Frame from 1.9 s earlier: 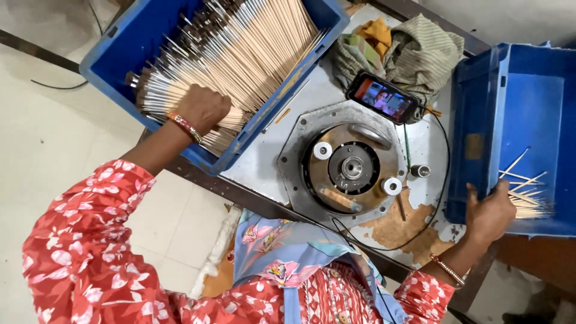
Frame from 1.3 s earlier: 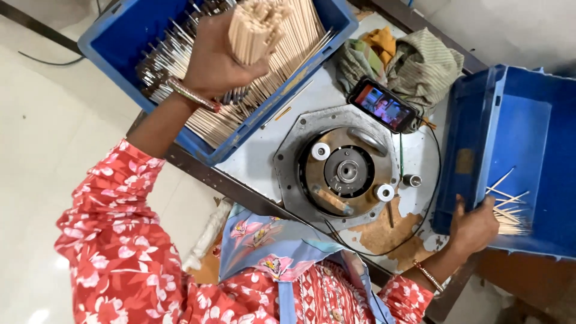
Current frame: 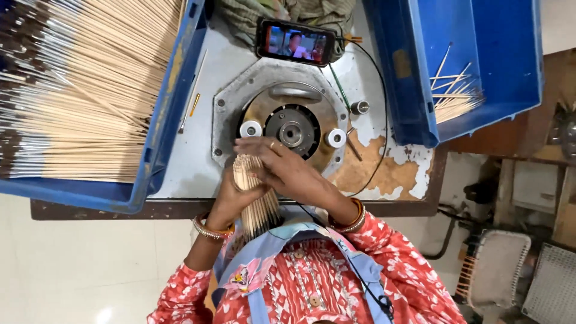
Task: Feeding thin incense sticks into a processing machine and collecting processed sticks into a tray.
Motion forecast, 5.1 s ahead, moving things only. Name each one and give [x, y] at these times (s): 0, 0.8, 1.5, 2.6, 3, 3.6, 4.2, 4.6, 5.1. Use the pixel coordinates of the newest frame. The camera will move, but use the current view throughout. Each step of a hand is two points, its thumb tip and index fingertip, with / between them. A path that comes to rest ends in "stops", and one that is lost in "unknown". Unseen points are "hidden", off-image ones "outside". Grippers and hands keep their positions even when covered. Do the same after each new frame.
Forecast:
large bundle of wooden sticks: [255, 191] [232, 198] [240, 185] [235, 194] [251, 182] [233, 201] [234, 200] [244, 189] [234, 194]
small bunch of wooden sticks: hidden [315, 134] [321, 155] [298, 134] [268, 178] [293, 137] [290, 133] [270, 175] [305, 129]
left hand: [265, 188]/[261, 169] [235, 179]/[230, 166] [255, 179]/[248, 162] [247, 185]/[241, 169] [265, 187]/[259, 162] [242, 191]/[235, 174] [246, 188]/[238, 165] [264, 191]/[256, 166] [243, 188]/[241, 179]
right hand: [249, 177]/[238, 158] [306, 140]/[300, 134] [323, 162]/[323, 161] [304, 145]/[304, 126] [285, 180]/[278, 165] [298, 143]/[296, 132] [305, 143]/[302, 124] [289, 178]/[284, 161] [316, 150]/[316, 129]

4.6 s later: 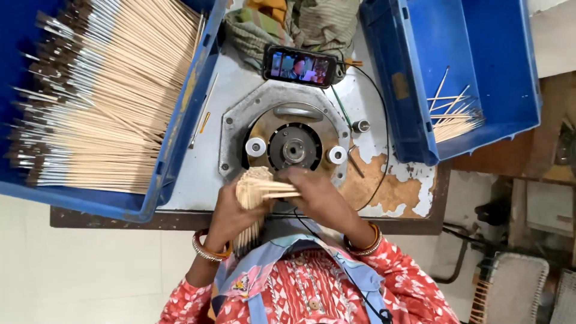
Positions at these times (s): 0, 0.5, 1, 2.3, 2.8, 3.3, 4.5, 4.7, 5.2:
large bundle of wooden sticks: [252, 202] [242, 207] [244, 212] [260, 196] [242, 209] [248, 197] [246, 206] [255, 198] [242, 210]
small bunch of wooden sticks: [277, 190] [312, 147] [297, 153] [272, 196] [294, 153] [328, 158] [291, 156] [266, 195] [288, 154]
left hand: [271, 205]/[264, 181] [251, 202]/[250, 193] [256, 202]/[249, 185] [276, 205]/[271, 179] [253, 201]/[249, 189] [263, 192]/[260, 181] [256, 203]/[252, 190] [269, 208]/[269, 186] [254, 207]/[249, 194]
right hand: [295, 193]/[291, 177] [323, 167]/[322, 147] [306, 161]/[306, 146] [297, 198]/[289, 184] [304, 161]/[304, 143] [327, 172]/[317, 163] [302, 164]/[295, 150] [289, 200]/[283, 183] [305, 164]/[303, 148]

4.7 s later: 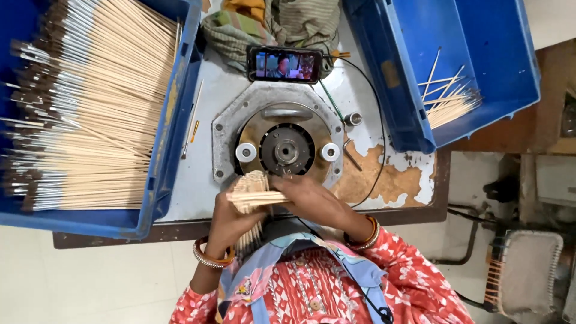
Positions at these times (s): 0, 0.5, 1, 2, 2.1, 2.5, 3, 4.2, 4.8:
large bundle of wooden sticks: [250, 202] [240, 214] [244, 206] [242, 212] [239, 212] [254, 205] [235, 216] [252, 202] [241, 212]
small bunch of wooden sticks: [261, 198] [280, 153] [319, 158] [280, 156] [279, 153] [269, 202] [282, 157] [267, 197] [284, 157]
left hand: [266, 210]/[264, 188] [251, 210]/[246, 198] [259, 203]/[251, 185] [249, 200]/[248, 192] [248, 205]/[246, 196] [270, 213]/[267, 188] [247, 207]/[244, 199] [267, 210]/[263, 188] [253, 207]/[249, 195]
right hand: [284, 201]/[277, 184] [299, 162]/[295, 146] [311, 172]/[307, 162] [304, 161]/[298, 146] [301, 161]/[296, 145] [288, 204]/[281, 188] [299, 164]/[297, 150] [283, 200]/[275, 182] [294, 168]/[289, 153]

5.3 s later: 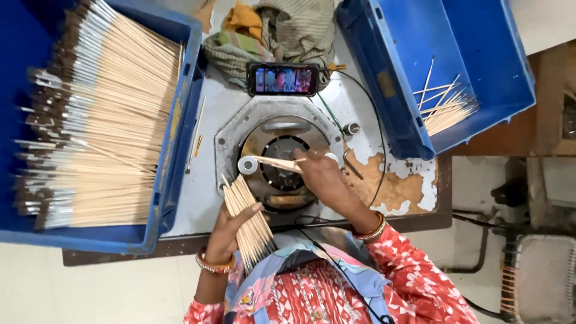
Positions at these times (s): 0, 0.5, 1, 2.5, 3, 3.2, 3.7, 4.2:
small bunch of wooden sticks: [281, 164] [261, 203] [275, 162] [281, 165] [264, 213] [319, 166] [283, 168] [283, 167]
left hand: [256, 208]/[251, 197] [266, 216]/[262, 199] [253, 214]/[250, 204] [262, 214]/[255, 200] [270, 220]/[266, 202] [263, 211]/[255, 196] [257, 218]/[252, 206] [262, 214]/[257, 201]
right hand: [304, 168]/[298, 153] [281, 205]/[272, 191] [297, 168]/[290, 152] [300, 165]/[296, 152] [285, 213]/[280, 200] [310, 184]/[306, 172] [291, 178]/[284, 161] [303, 169]/[298, 153]

